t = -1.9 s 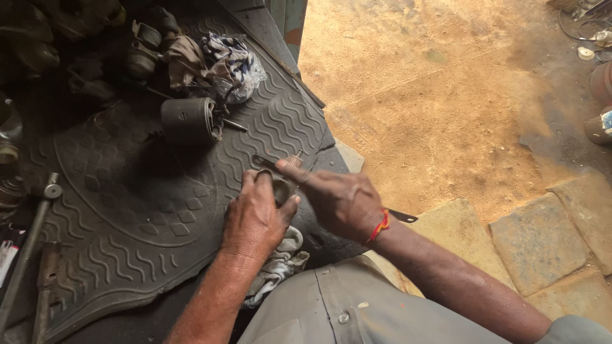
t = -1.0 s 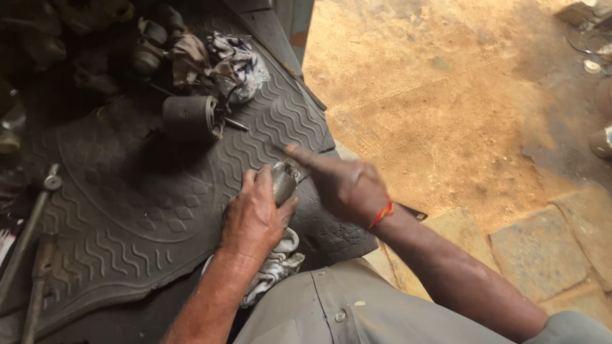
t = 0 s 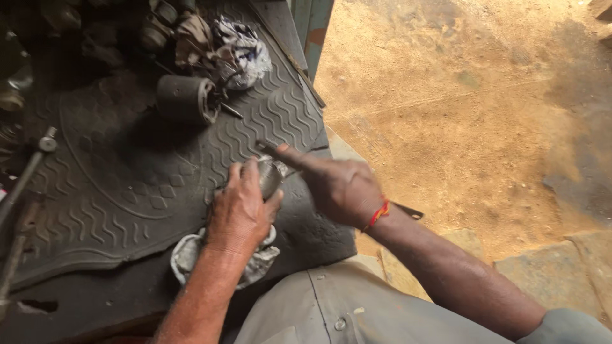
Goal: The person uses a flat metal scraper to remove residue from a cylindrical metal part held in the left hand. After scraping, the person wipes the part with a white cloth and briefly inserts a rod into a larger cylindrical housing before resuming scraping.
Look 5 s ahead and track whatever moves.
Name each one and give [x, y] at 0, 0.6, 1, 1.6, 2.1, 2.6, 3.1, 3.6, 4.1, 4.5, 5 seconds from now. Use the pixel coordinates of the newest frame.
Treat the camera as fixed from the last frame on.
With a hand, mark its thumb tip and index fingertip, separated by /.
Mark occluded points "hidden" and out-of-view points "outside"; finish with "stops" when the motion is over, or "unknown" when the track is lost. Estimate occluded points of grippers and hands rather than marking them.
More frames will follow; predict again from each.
flat metal scraper blade: [339, 180] [334, 171] [320, 187] [320, 175] [314, 174] [311, 189] [319, 182] [322, 183] [324, 186] [325, 172] [328, 181]
cylindrical metal armature with shaft: [266, 181] [265, 174] [258, 174] [261, 170] [260, 169] [256, 167] [259, 172] [262, 172] [265, 173] stops
left hand: [282, 194]/[254, 161] [282, 189]/[254, 162] [281, 183]/[257, 161] [276, 182]/[255, 161] [275, 182]/[251, 162] [272, 175]/[260, 158] [276, 180]/[257, 152] [277, 183]/[258, 149] [277, 184]/[258, 150] [274, 190]/[260, 149] [276, 193]/[263, 150]
right hand: [306, 173]/[284, 143] [308, 164]/[290, 131] [297, 177]/[276, 150] [297, 171]/[281, 139] [296, 171]/[278, 137] [296, 186]/[276, 155] [293, 172]/[274, 141] [293, 170]/[277, 141] [296, 174]/[280, 145] [296, 164]/[281, 132] [296, 172]/[279, 142]

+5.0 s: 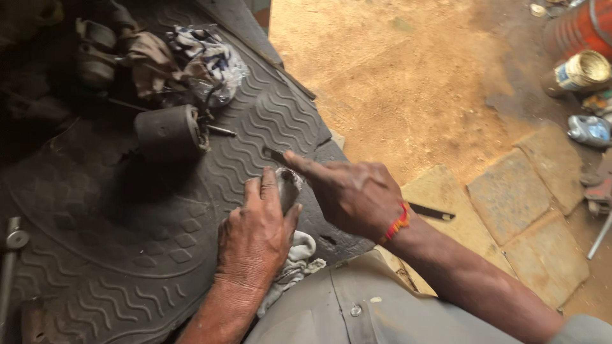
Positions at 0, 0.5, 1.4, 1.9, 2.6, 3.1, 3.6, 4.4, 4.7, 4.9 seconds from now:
flat metal scraper blade: [359, 184] [370, 195] [371, 193] [365, 184] [350, 195] [354, 188] [347, 185] [351, 174] [356, 193] [343, 195]
cylindrical metal armature with shaft: [285, 192] [287, 195] [288, 197] [286, 195] [278, 194] [275, 192] [269, 188] stops
left hand: [300, 211]/[270, 168] [300, 208]/[270, 165] [300, 215]/[270, 167] [298, 217]/[269, 168] [299, 206]/[269, 176] [297, 201]/[262, 168] [293, 197]/[264, 184] [285, 192]/[253, 167] [289, 201]/[253, 170] [291, 197]/[256, 168]
right hand: [320, 184]/[291, 157] [319, 191]/[287, 157] [315, 184]/[288, 157] [311, 176]/[290, 152] [310, 188]/[283, 154] [312, 178]/[291, 150] [315, 187]/[282, 153] [317, 162]/[302, 129] [323, 185]/[304, 151] [313, 193]/[286, 162]

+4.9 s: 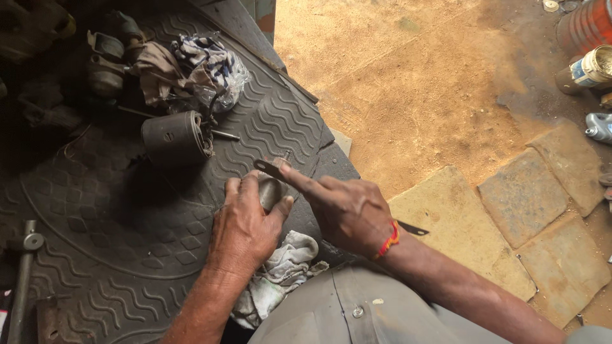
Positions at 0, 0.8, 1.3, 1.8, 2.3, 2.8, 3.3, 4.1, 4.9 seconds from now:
flat metal scraper blade: [341, 198] [349, 178] [347, 181] [341, 176] [345, 190] [342, 180] [344, 179] [331, 185] [348, 173]
left hand: [291, 200]/[257, 172] [294, 204]/[259, 170] [292, 202]/[255, 170] [290, 201]/[261, 177] [284, 197]/[258, 183] [288, 199]/[260, 180] [286, 199]/[256, 184] [281, 191]/[253, 178] [283, 200]/[263, 185]
right hand: [312, 196]/[285, 166] [308, 172]/[281, 147] [310, 176]/[285, 149] [304, 178]/[281, 148] [317, 191]/[293, 160] [304, 179]/[280, 153] [307, 178]/[277, 151] [299, 185]/[270, 156] [328, 170]/[312, 132]

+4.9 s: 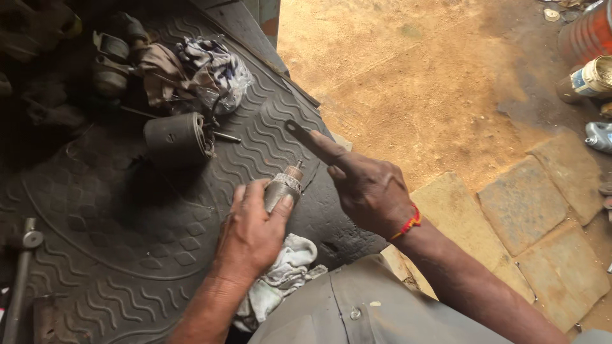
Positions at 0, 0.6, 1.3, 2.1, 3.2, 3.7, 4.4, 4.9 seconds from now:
flat metal scraper blade: [352, 174] [369, 190] [373, 195] [370, 202] [371, 187] [368, 200] [361, 216] [353, 193]
cylindrical metal armature with shaft: [278, 195] [278, 186] [286, 192] [289, 193] [284, 193] [283, 195] [283, 202] [277, 208]
left hand: [287, 199]/[268, 184] [299, 197]/[266, 170] [304, 203]/[264, 180] [304, 203]/[266, 180] [302, 207]/[269, 181] [296, 213]/[260, 181] [295, 219]/[259, 183] [292, 227]/[256, 189]
right hand: [333, 170]/[318, 132] [358, 189]/[340, 152] [344, 195]/[303, 171] [334, 204]/[317, 182] [326, 182]/[309, 167] [326, 193]/[310, 178] [318, 208]/[306, 190] [335, 180]/[313, 165]

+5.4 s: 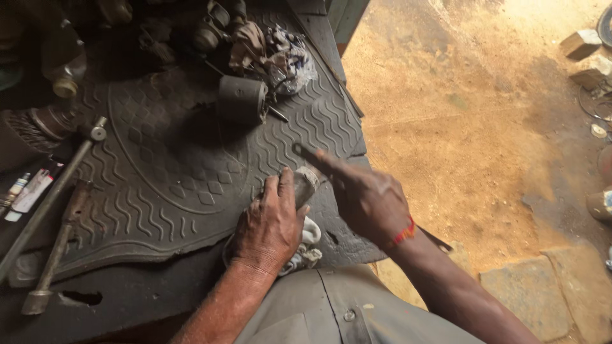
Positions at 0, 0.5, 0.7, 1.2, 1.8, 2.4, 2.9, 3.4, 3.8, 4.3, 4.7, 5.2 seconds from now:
flat metal scraper blade: [373, 199] [369, 197] [372, 200] [367, 201] [356, 203] [354, 198] [349, 199] [351, 197] [353, 187] [353, 187] [351, 192] [354, 194]
cylindrical metal armature with shaft: [300, 189] [298, 189] [300, 190] [284, 189] [288, 189] [285, 185] [279, 185] [282, 186] [281, 182] [282, 181] [287, 186] [291, 189]
left hand: [306, 207]/[284, 167] [305, 208]/[283, 168] [305, 207]/[285, 167] [302, 209]/[273, 171] [304, 204]/[276, 174] [303, 200]/[275, 178] [300, 195]/[271, 169] [299, 194]/[271, 169] [298, 194]/[272, 172] [297, 193]/[272, 177] [301, 197]/[277, 174] [304, 199]/[279, 173]
right hand: [335, 179]/[318, 153] [327, 179]/[311, 156] [325, 178]/[310, 152] [336, 191]/[329, 161] [322, 186]/[307, 156] [323, 182]/[308, 153] [319, 188]/[304, 156] [315, 184]/[300, 157] [321, 177]/[308, 149] [323, 179]/[309, 150] [320, 187]/[302, 159] [317, 183]/[297, 156]

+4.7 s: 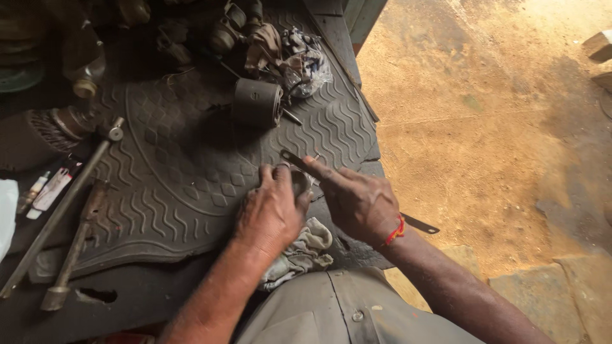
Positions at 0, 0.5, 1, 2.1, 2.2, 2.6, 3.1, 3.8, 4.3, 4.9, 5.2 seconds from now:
flat metal scraper blade: [360, 192] [363, 194] [361, 191] [228, 213] [248, 218] stops
cylindrical metal armature with shaft: [296, 184] [300, 187] [291, 180] [154, 173] [177, 177] [271, 168] [276, 174] [288, 196] [294, 199] [292, 195] [297, 199]
white cloth rag: [299, 253] [299, 253] [299, 253] [299, 253] [232, 249] [332, 223] [323, 174] [324, 192] [395, 160] [356, 198] [354, 195]
left hand: [310, 196]/[286, 172] [313, 198]/[289, 171] [311, 190]/[277, 161] [170, 185]/[165, 175] [195, 195]/[186, 182] [286, 183]/[270, 163] [289, 195]/[272, 163] [292, 216]/[285, 184] [304, 216]/[293, 179] [284, 208]/[293, 169] [296, 216]/[299, 178]
right hand: [329, 187]/[312, 158] [327, 182]/[308, 154] [326, 178]/[315, 149] [237, 248]/[225, 220] [269, 265]/[246, 238] [363, 207]/[354, 196] [328, 173]/[321, 150] [306, 171]/[302, 163] [407, 127]/[392, 120] [318, 182]/[319, 171] [302, 164]/[308, 155]

